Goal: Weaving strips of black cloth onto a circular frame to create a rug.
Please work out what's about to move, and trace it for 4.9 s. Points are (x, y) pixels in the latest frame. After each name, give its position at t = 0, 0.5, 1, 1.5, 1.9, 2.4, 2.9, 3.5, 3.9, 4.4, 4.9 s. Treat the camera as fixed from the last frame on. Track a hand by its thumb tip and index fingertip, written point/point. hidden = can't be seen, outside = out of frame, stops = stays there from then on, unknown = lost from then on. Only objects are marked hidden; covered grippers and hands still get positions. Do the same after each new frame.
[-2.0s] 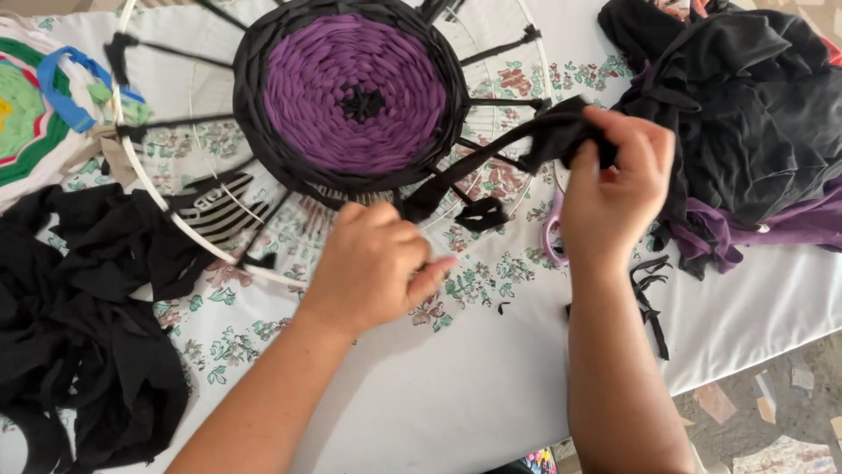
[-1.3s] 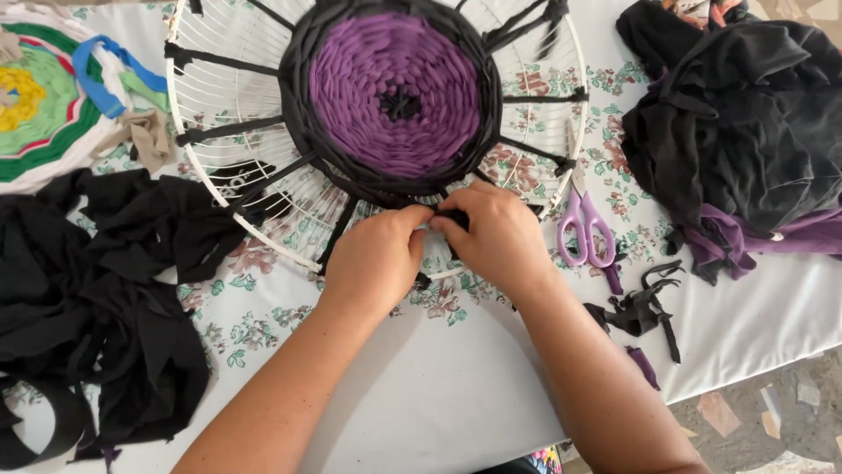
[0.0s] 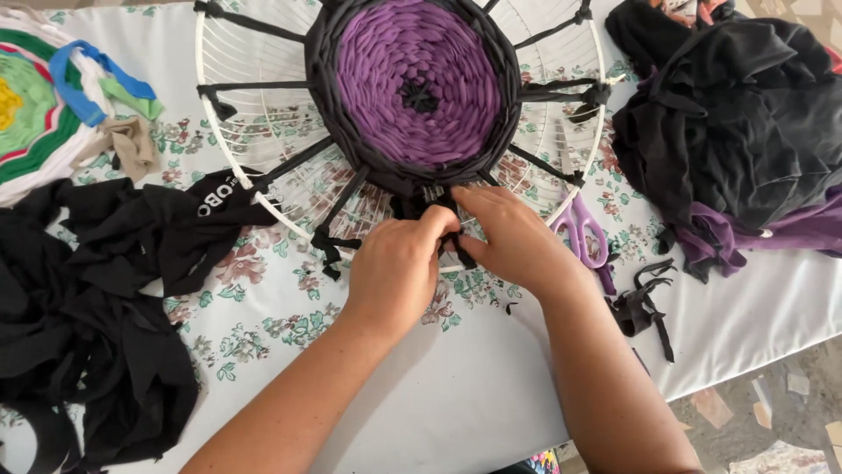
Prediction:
round white wire frame with purple and black weaving: (418, 95) (421, 101) (434, 107) (436, 102) (401, 107) (388, 102) stops
long black cloth strip: (437, 208) (523, 157) (465, 223) (466, 210) (427, 225) (403, 226) (404, 230) (403, 233) (407, 234) (413, 223) (413, 233)
left hand: (436, 240)/(447, 228) (363, 196)/(368, 192) (326, 179)/(334, 178) (327, 186)/(339, 181) (294, 202)/(313, 187) (304, 173)/(301, 147) (327, 171)/(328, 153) (364, 205)/(365, 194) (364, 193)/(362, 195) (365, 199)/(365, 193) (359, 219)/(368, 211)
right hand: (466, 236)/(459, 188) (541, 163)/(549, 144) (445, 231)/(453, 186) (476, 215)/(476, 195) (447, 239)/(422, 223) (400, 234)/(415, 227) (402, 242)/(396, 227) (420, 244)/(398, 225) (416, 246)/(397, 229) (426, 225)/(416, 201) (419, 233)/(413, 219)

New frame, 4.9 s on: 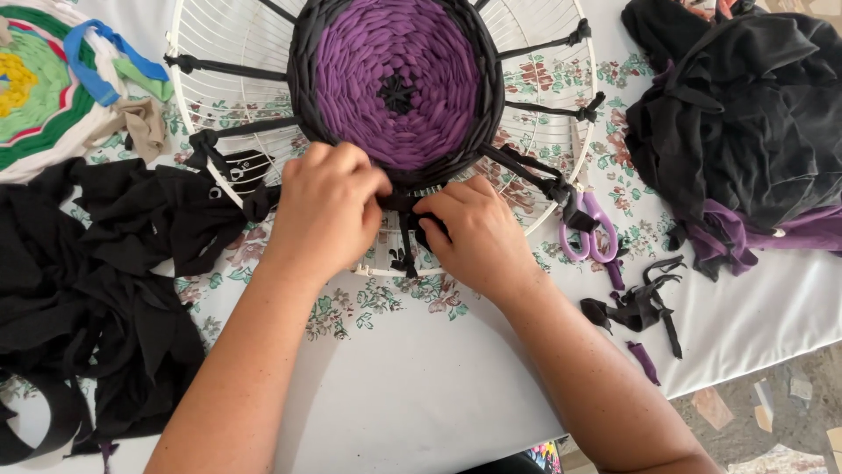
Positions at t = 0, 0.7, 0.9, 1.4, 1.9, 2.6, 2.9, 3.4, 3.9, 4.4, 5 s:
round white wire frame with purple and black weaving: (396, 92) (397, 92) (399, 92) (405, 85) (407, 88) (413, 82) (416, 89) (416, 92) (431, 88) (425, 105) (428, 104)
long black cloth strip: (422, 224) (445, 223) (451, 219) (520, 182) (505, 190) (489, 198) (453, 238) (471, 234) (429, 215) (501, 170) (483, 225)
left hand: (368, 209)/(377, 201) (423, 250)/(416, 237) (433, 242)/(440, 227) (382, 214)/(394, 189) (377, 221)/(364, 152) (433, 208)/(396, 219) (438, 222)/(397, 198) (468, 259)/(451, 241) (403, 233)/(388, 206) (364, 174)/(377, 159) (463, 262)/(445, 260)
right hand: (428, 224)/(422, 210) (497, 199)/(475, 189) (479, 222)/(462, 190) (543, 176)/(538, 154) (520, 178)/(508, 152) (490, 186)/(486, 142) (454, 220)/(447, 189) (510, 219)/(503, 192) (440, 228)/(439, 204) (508, 184)/(497, 152) (532, 202)/(520, 189)

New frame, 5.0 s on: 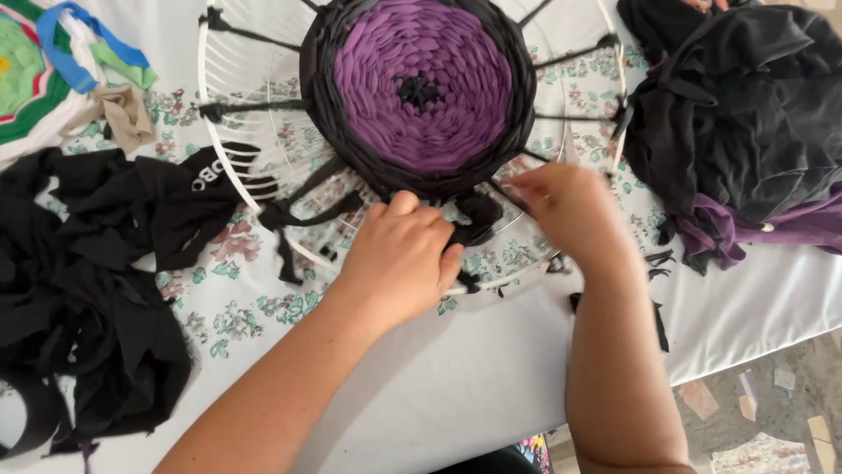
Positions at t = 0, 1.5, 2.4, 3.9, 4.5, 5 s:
round white wire frame with purple and black weaving: (418, 92) (366, 82) (372, 75) (389, 76) stops
long black cloth strip: (474, 217) (423, 188) (449, 204) (439, 209) (496, 168) (476, 172)
left hand: (454, 254)/(435, 252) (401, 193)/(375, 205) (431, 254)/(425, 213) (344, 224)/(382, 197) (337, 216)/(386, 198) (338, 224)/(384, 203)
right hand: (524, 194)/(513, 180) (410, 237)/(400, 230) (444, 217)/(458, 195) (450, 207)/(449, 191) (547, 167)/(534, 153) (427, 221)/(439, 208)

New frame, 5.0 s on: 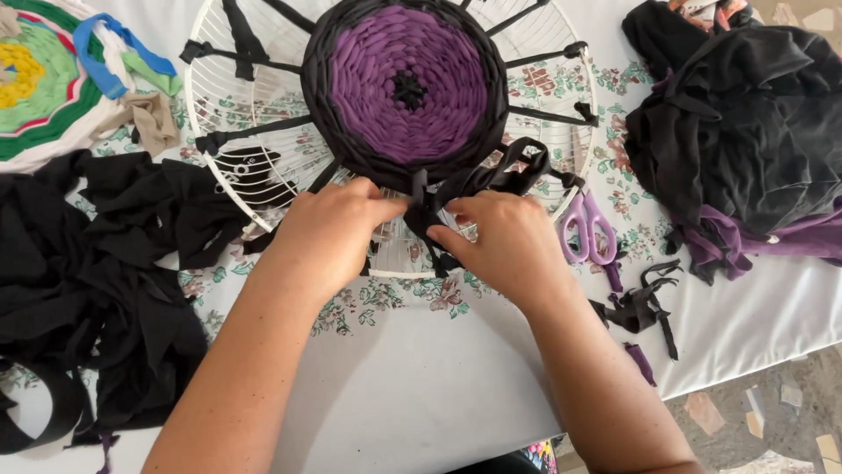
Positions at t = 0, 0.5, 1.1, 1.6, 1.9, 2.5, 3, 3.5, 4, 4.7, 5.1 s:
round white wire frame with purple and black weaving: (408, 88) (424, 95) (433, 91) (433, 97) (432, 95) (439, 100) (448, 96) (453, 104) (438, 120) stops
long black cloth strip: (489, 178) (561, 162) (506, 184) (484, 236) (494, 193) (471, 254) (449, 250) (571, 188) (484, 247) (470, 246) (467, 252)
left hand: (355, 226)/(399, 206) (311, 196)/(354, 176) (399, 222)/(370, 177) (429, 218)/(446, 181) (407, 184)/(414, 157) (439, 250)/(445, 233) (442, 240)/(440, 209) (354, 184)/(353, 168) (361, 183)/(362, 166) (360, 189)/(372, 189) (375, 189)/(375, 185)
right hand: (441, 224)/(452, 212) (644, 130)/(672, 123) (508, 184)/(517, 177) (496, 239)/(491, 196) (505, 176)/(513, 153) (510, 240)/(483, 224) (475, 246)/(474, 223) (577, 172)/(581, 147) (490, 233)/(472, 210) (439, 248)/(459, 220) (448, 241)/(464, 236)

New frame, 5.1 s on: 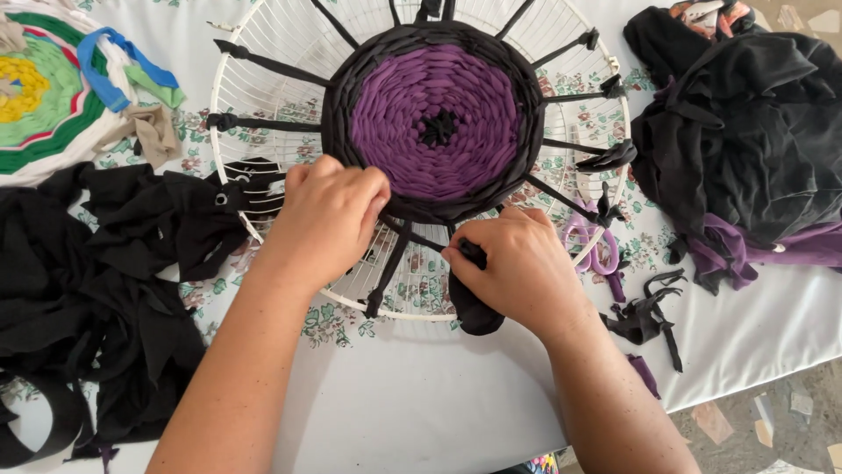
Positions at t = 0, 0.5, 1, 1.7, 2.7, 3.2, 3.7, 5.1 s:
long black cloth strip: (470, 263) (480, 263) (478, 267) (482, 267) (501, 233) (472, 252) (487, 259) (438, 268)
left hand: (378, 200)/(378, 197) (374, 206)/(382, 198) (364, 193)/(368, 189) (388, 211)/(369, 212) (484, 284)/(482, 277) (467, 269)/(454, 272) (455, 273)/(470, 263) (416, 267)/(417, 264)
right hand: (451, 253)/(467, 247) (472, 234)/(490, 234) (460, 240)/(485, 242) (468, 236)/(485, 243) (501, 217)/(494, 208) (477, 269)/(456, 235) (489, 273)/(490, 236) (484, 265)/(467, 237)

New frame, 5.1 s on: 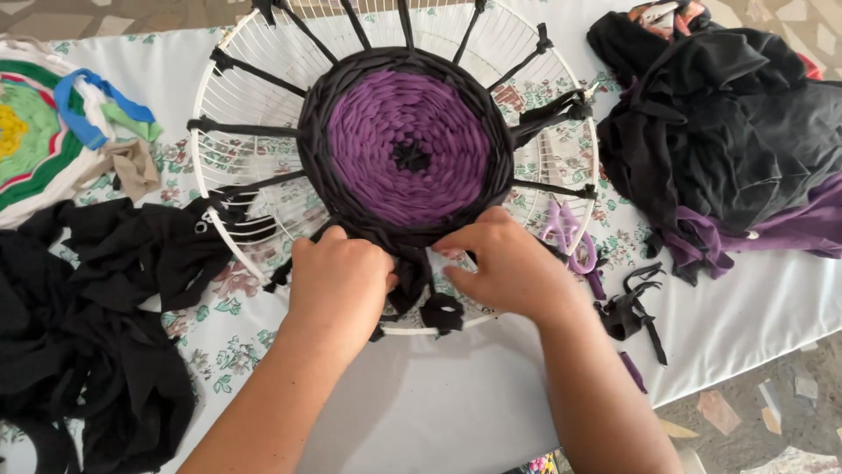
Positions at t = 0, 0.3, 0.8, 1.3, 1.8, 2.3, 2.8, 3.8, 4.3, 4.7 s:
round white wire frame with purple and black weaving: (409, 154) (384, 139) (379, 139) (383, 138) (389, 142) (390, 138) (391, 136) (423, 125) (370, 130) (367, 130)
long black cloth strip: (413, 279) (398, 270) (474, 202) (440, 255) (440, 254) (495, 218) (450, 246) (439, 258) (395, 262) (428, 253)
left hand: (391, 280)/(392, 276) (375, 269)/(373, 266) (318, 212)/(331, 209) (437, 276)/(424, 267) (437, 283)/(428, 277) (371, 244)/(391, 235) (333, 220)/(352, 215) (398, 268)/(418, 256) (320, 287)/(324, 250) (304, 258)/(308, 253)
right hand: (457, 273)/(439, 246) (409, 279)/(397, 233) (520, 201)/(504, 179) (458, 241)/(437, 215) (470, 260)/(454, 238) (532, 198)/(513, 183) (484, 235)/(468, 228) (435, 266)/(433, 241) (422, 242)/(418, 235) (452, 227)/(444, 222)

